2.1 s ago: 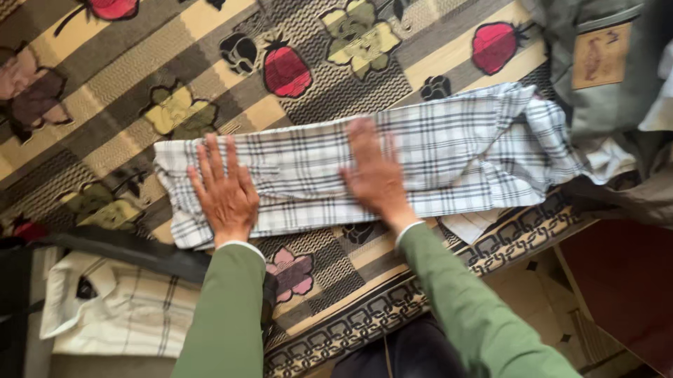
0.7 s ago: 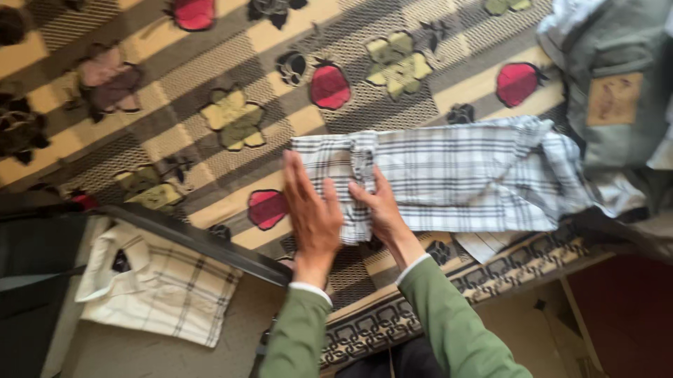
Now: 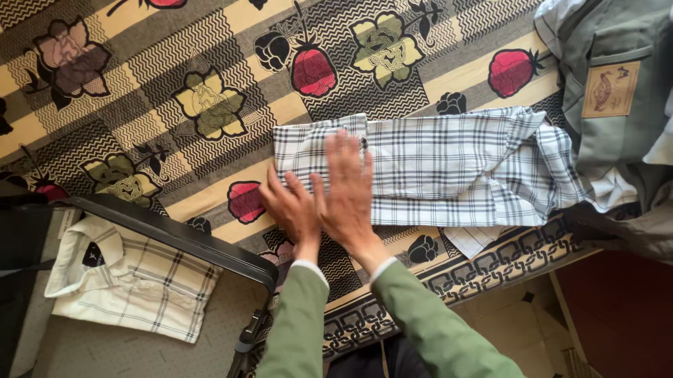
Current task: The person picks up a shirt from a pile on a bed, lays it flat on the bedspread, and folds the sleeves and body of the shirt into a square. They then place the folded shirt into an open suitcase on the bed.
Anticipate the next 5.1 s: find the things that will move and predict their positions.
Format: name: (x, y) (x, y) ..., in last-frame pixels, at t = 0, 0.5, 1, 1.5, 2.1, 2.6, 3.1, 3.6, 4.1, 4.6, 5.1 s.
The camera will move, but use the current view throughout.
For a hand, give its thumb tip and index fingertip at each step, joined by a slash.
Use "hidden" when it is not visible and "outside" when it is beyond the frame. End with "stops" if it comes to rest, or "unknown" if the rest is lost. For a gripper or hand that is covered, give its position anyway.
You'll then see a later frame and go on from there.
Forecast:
white and black plaid shirt: (421, 170) (395, 191) (380, 191) (397, 178) (403, 173) (392, 169) (392, 170) (400, 170) (403, 171) (398, 169) (448, 182)
left hand: (292, 173)/(272, 163) (291, 219)/(277, 211) (389, 228)/(356, 204) (410, 199)/(377, 168) (402, 196)/(383, 163) (411, 197)/(400, 162) (407, 200)/(399, 167) (358, 197)/(327, 179) (399, 181)/(378, 153) (348, 178)/(314, 163) (468, 263)/(458, 214)
right hand: (318, 176)/(338, 138) (298, 197)/(309, 158) (373, 212)/(360, 218) (440, 178)/(416, 176) (488, 129)/(482, 115) (452, 99)/(464, 97) (467, 139)/(481, 133) (452, 152)/(465, 151) (409, 164)/(417, 130) (426, 152)/(442, 114) (477, 158)/(446, 145)

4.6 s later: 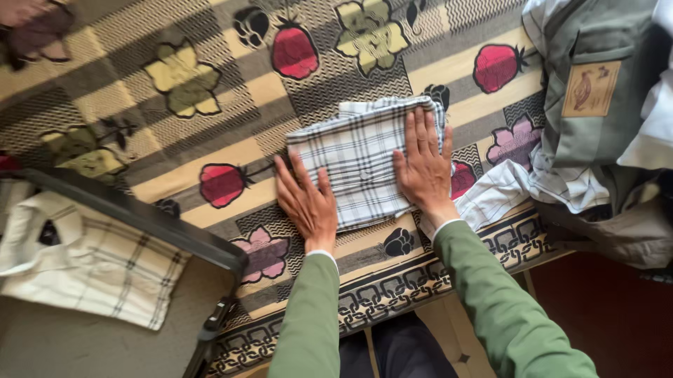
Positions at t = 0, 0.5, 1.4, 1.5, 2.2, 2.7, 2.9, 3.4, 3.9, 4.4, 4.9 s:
white and black plaid shirt: (366, 164) (405, 174) (325, 211) (321, 208) (329, 202) (325, 203) (325, 194) (327, 198) (327, 201) (338, 204) (322, 265)
left hand: (320, 170)/(288, 153) (408, 246)/(401, 198) (335, 221)/(318, 193) (332, 222)/(317, 193) (261, 174)/(262, 177) (328, 171)/(317, 147) (331, 164)/(333, 154) (325, 202)/(299, 177) (330, 230)/(301, 210) (302, 218)/(293, 216) (279, 292)/(276, 275)
right hand: (394, 150)/(411, 115) (437, 157)/(412, 144) (323, 221)/(326, 181) (325, 220)/(328, 180) (343, 141)/(346, 137) (341, 160)/(335, 149) (340, 159)/(339, 149) (327, 206)/(328, 169) (344, 221)/(348, 185) (371, 189)/(381, 171) (347, 244)/(348, 226)

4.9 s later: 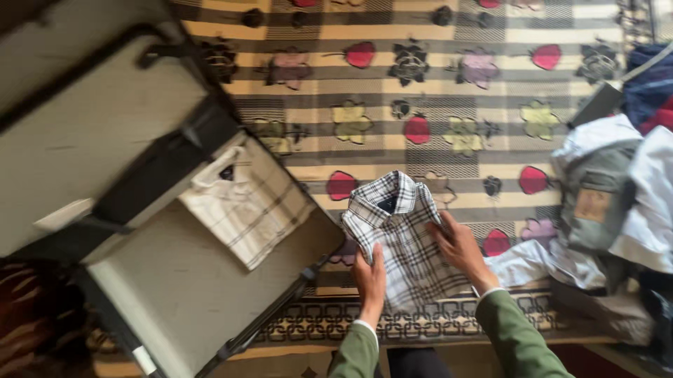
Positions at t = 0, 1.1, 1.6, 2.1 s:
white and black plaid shirt: (405, 242) (223, 188) (214, 182) (225, 183)
left hand: (375, 246)/(367, 242) (217, 218)/(203, 225) (222, 200)/(191, 192) (230, 186)/(207, 175)
right hand: (431, 227)/(433, 219) (256, 175)/(239, 151) (243, 175)/(236, 155) (233, 181)/(230, 154)

